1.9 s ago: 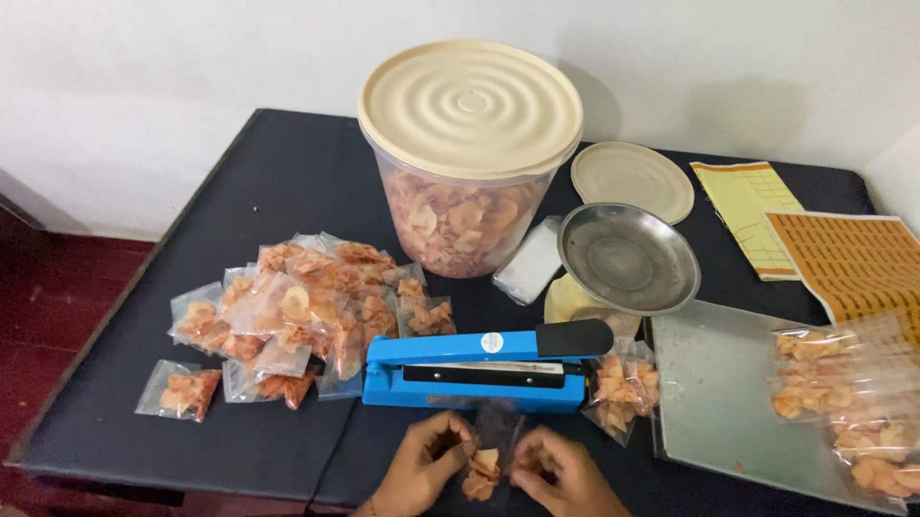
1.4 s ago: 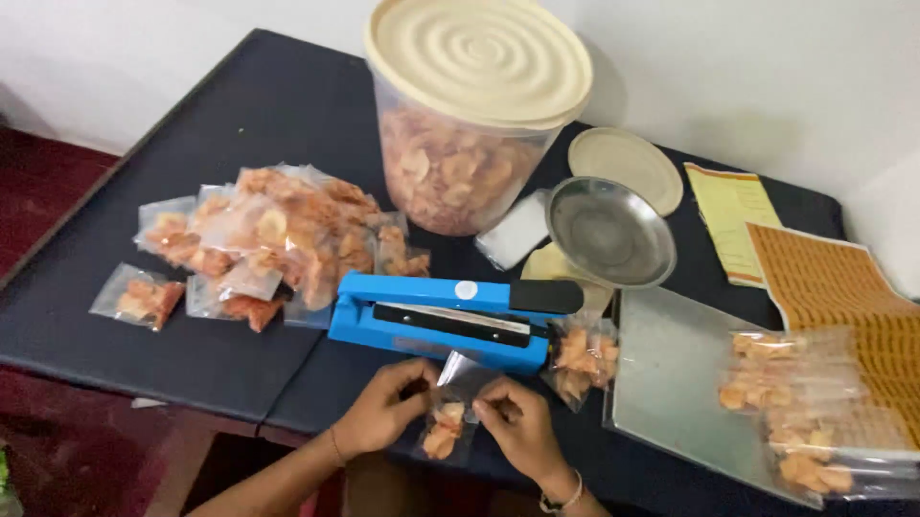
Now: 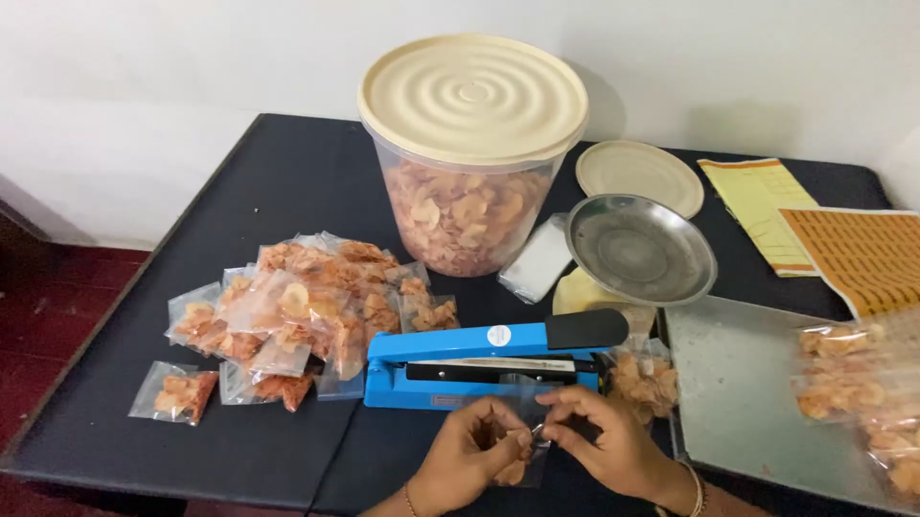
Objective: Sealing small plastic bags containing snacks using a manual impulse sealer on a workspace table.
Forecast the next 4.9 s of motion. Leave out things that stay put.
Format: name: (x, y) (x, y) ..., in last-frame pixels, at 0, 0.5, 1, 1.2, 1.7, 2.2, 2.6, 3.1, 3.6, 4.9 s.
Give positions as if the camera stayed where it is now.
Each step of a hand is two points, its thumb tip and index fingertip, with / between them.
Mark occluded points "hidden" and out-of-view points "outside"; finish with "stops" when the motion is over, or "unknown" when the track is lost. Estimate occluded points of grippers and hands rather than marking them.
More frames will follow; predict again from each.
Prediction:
small clear bag of chips: (520, 438) (500, 420) (518, 418) (519, 418) (519, 411) (510, 426) (505, 427) (504, 404) (500, 397) (499, 392)
left hand: (527, 432)/(521, 438) (504, 418)/(498, 427) (509, 428)/(497, 403) (504, 432)/(497, 412) (501, 423)/(503, 409) (497, 410)/(494, 403) (488, 403)/(474, 392) (521, 451)/(506, 421) (507, 437)/(519, 425) (506, 433)/(513, 417)
right hand: (548, 430)/(537, 401) (545, 435)/(541, 404) (538, 435)/(526, 414) (538, 431)/(529, 414) (542, 429)/(542, 404) (538, 440)/(547, 387) (530, 455)/(525, 426) (532, 449)/(525, 389) (531, 448)/(522, 381) (517, 324)/(523, 315)

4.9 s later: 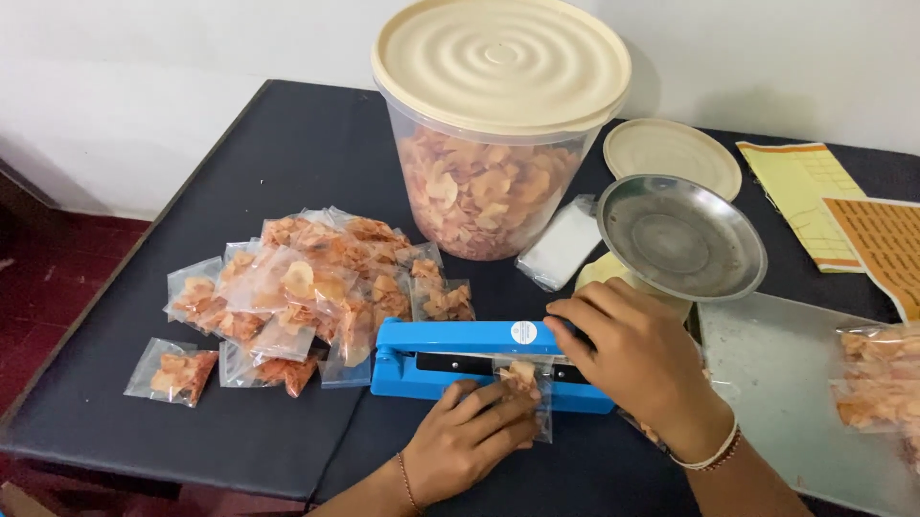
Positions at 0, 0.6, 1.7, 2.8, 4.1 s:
left hand: (530, 439)/(539, 422) (531, 439)/(539, 423) (531, 439)/(538, 419) (535, 437)/(540, 423) (532, 461)/(557, 434)
right hand: (549, 322)/(556, 312) (542, 323)/(567, 334) (539, 321)/(575, 338) (546, 320)/(549, 317) (530, 342)/(553, 324)

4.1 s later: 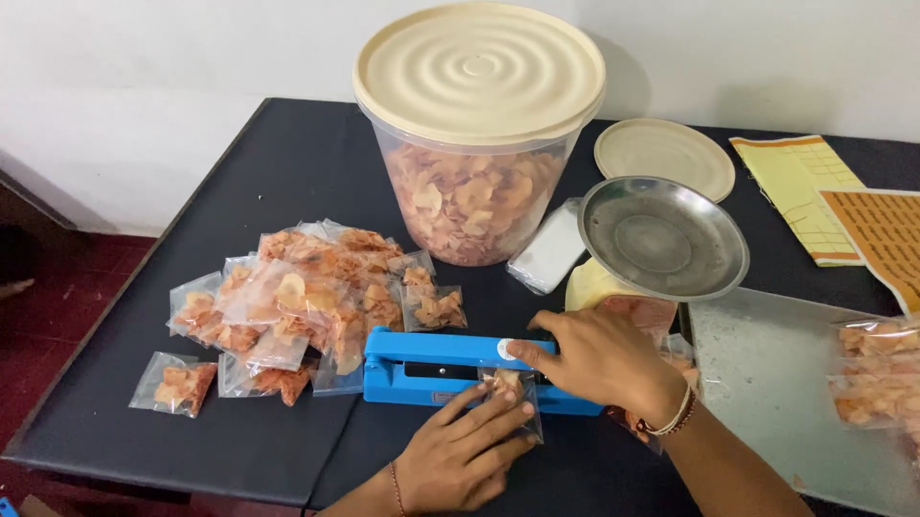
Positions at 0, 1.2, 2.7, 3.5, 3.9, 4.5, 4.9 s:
left hand: (513, 463)/(537, 436) (505, 445)/(531, 426) (503, 440)/(516, 430) (507, 485)/(501, 471) (522, 499)/(520, 495) (527, 489)/(514, 482) (526, 490)/(505, 486)
right hand: (509, 347)/(536, 328) (508, 346)/(538, 328) (570, 400)/(557, 378) (543, 389)/(526, 359) (530, 394)/(526, 364) (535, 431)/(515, 360) (541, 470)/(520, 368)

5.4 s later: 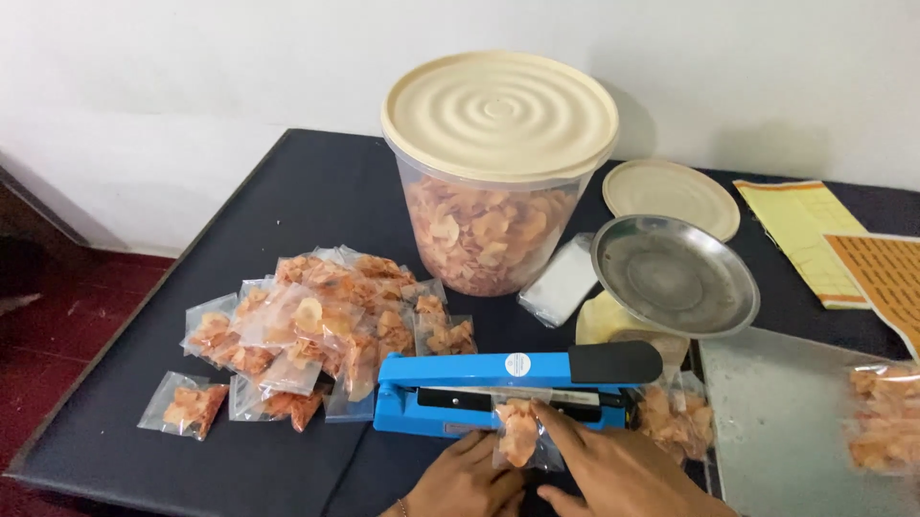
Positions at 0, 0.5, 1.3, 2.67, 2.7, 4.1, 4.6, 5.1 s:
small clear bag of chips: (523, 434) (517, 434) (535, 448) (516, 464) (516, 466) (523, 474) (525, 473) (580, 470)
left hand: (526, 482)/(517, 477) (526, 478)/(524, 472) (476, 410)/(513, 418) (515, 450)/(516, 452) (514, 451)/(515, 452) (517, 452)/(513, 459) (517, 449)/(513, 460) (520, 474)/(525, 482)
right hand: (541, 490)/(535, 399) (531, 494)/(526, 403) outside/(547, 411) (539, 463)/(539, 463) (536, 465)/(534, 458) (548, 470)/(545, 454) (547, 466)/(555, 471) outside/(516, 509)

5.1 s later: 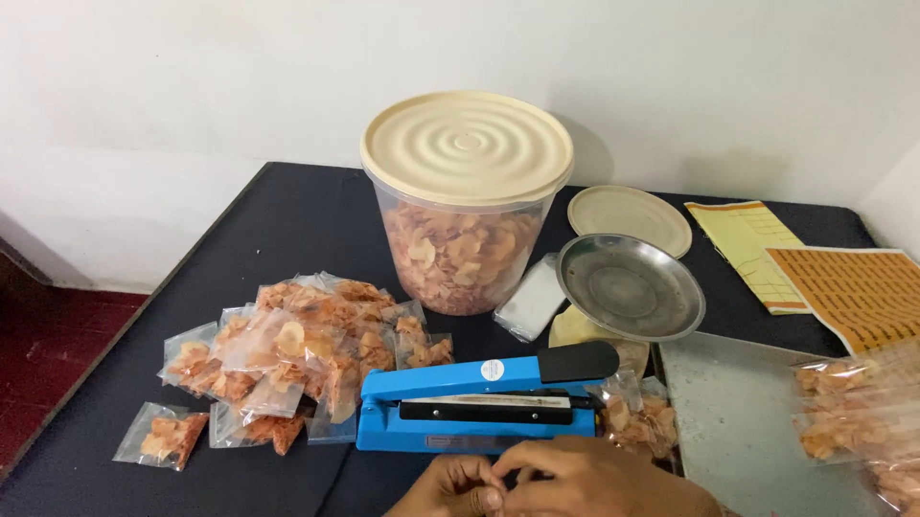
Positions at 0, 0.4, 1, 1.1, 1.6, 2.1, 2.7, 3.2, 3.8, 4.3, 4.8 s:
small clear bag of chips: (554, 473) (608, 463) (709, 423) (700, 426) (686, 420) (673, 422) (677, 423) (723, 419) (714, 431) (723, 429) (715, 436)
small clear bag of chips: hidden hidden hidden hidden hidden hidden (662, 415) (690, 403) (677, 438) (664, 439) (664, 439)
left hand: (500, 485)/(505, 493) (511, 498)/(507, 501) (512, 502)/(520, 492) (512, 500)/(520, 493) (509, 493)/(519, 486) (492, 455)/(504, 494) (503, 473)/(511, 492) stops
right hand: outside/(494, 514) (656, 451)/(595, 471) (717, 393)/(693, 363) (701, 386)/(686, 360) (701, 389)/(689, 380) (662, 414)/(660, 368) (650, 444)/(653, 381) (694, 406)/(714, 364) (690, 400)/(691, 375) (706, 404)/(715, 367) (718, 416)/(717, 379)

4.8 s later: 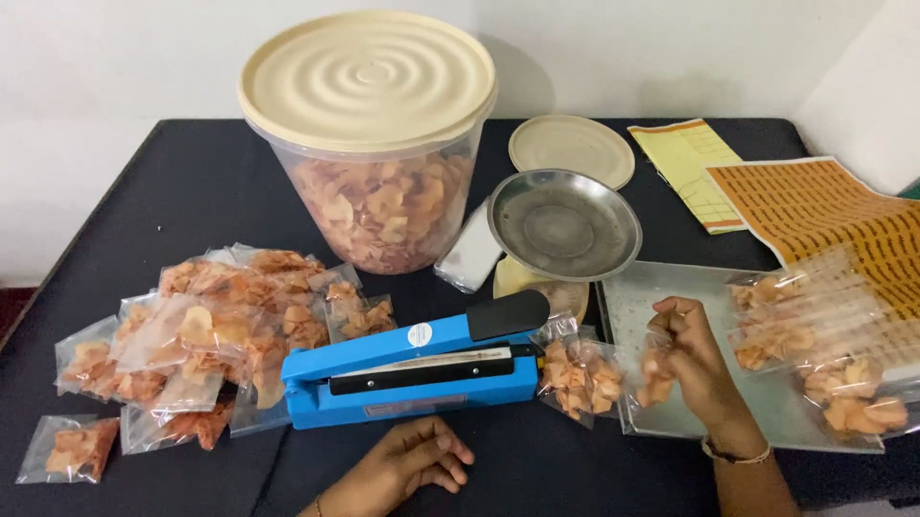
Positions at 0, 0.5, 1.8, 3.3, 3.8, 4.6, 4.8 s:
small clear bag of chips: (654, 373) (696, 331) (595, 223) stops
small clear bag of chips: (602, 381) (602, 381) (611, 384) (565, 222) (557, 240) stops
left hand: (451, 437)/(463, 453) (453, 443)/(455, 452) (452, 441)/(464, 480) (461, 454)/(469, 465) (467, 468)/(472, 476) (458, 442)/(459, 455) (455, 442)/(461, 453)
right hand: (657, 354)/(655, 318) (698, 314)/(715, 269) (604, 407)/(627, 359) (564, 234)/(553, 183) (614, 213)/(606, 190) (578, 400)/(567, 375) (582, 402)/(579, 376)

